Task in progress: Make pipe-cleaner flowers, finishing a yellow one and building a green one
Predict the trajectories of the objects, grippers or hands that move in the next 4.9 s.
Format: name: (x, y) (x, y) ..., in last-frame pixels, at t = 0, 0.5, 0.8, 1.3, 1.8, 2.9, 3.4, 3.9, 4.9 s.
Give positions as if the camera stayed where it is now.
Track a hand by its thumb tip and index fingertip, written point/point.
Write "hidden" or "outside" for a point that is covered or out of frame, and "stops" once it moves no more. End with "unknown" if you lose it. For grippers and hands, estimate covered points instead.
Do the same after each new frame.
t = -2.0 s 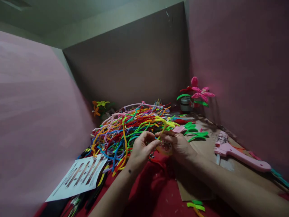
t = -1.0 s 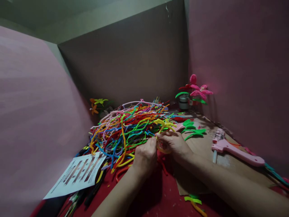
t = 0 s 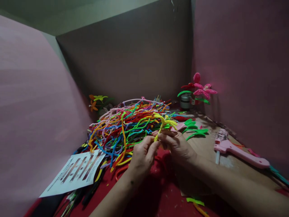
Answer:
right hand: (160, 136)/(155, 136) (157, 137)/(159, 143) (157, 137)/(152, 138) (158, 137)/(156, 140) (156, 138)/(152, 138) (157, 140)/(152, 139) (158, 139)/(157, 141) (157, 141)/(154, 142) (156, 139)/(154, 143)

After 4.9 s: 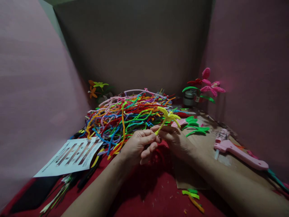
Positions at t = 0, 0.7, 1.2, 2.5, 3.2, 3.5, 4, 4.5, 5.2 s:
right hand: (158, 131)/(155, 135) (159, 132)/(157, 133) (158, 132)/(156, 132) (158, 134)/(159, 135) (160, 131)/(159, 134) (159, 132)/(158, 133) (158, 134)/(155, 131) (158, 131)/(156, 131) (159, 132)/(156, 126)

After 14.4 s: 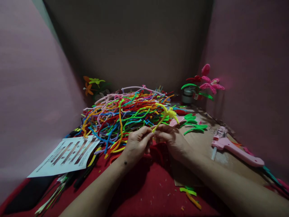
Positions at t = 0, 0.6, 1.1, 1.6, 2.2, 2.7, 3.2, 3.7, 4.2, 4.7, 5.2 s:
right hand: (156, 133)/(153, 130) (155, 133)/(155, 133) (156, 131)/(155, 132) (157, 132)/(154, 135) (156, 131)/(155, 133) (156, 132)/(155, 138) (155, 132)/(150, 130) (156, 132)/(157, 132) (157, 130)/(159, 134) (157, 130)/(159, 136) (157, 129)/(157, 133)

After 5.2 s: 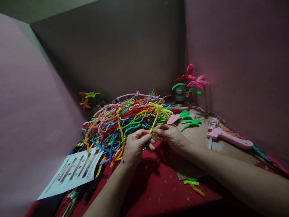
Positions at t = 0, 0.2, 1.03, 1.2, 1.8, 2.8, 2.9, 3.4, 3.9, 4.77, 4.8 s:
yellow pipe-cleaner flower: (158, 113) (160, 114) (162, 117) (161, 117) (149, 113) (161, 117) (162, 117) (172, 111) (203, 125) (193, 112) (190, 113)
roll of clear tape: hidden hidden (160, 137) (159, 138) (157, 139) (157, 146) (157, 146) (170, 143) (204, 167) (187, 141) (185, 142)
left hand: (152, 134)/(153, 136) (152, 136)/(153, 136) (156, 137)/(153, 137) (156, 135)/(156, 139) (146, 130)/(147, 133) (149, 135)/(150, 136) (149, 135)/(151, 136) (143, 125)/(145, 123) (182, 119)/(184, 119) (157, 126)/(158, 127) (161, 129)/(162, 129)
right hand: (154, 130)/(155, 134) (154, 130)/(156, 134) (156, 128)/(159, 134) (154, 130)/(156, 136) (153, 134)/(152, 123) (152, 133)/(151, 135) (153, 132)/(151, 134) (162, 129)/(166, 136) (190, 152)/(188, 155) (180, 126)/(180, 130) (178, 126)/(178, 131)

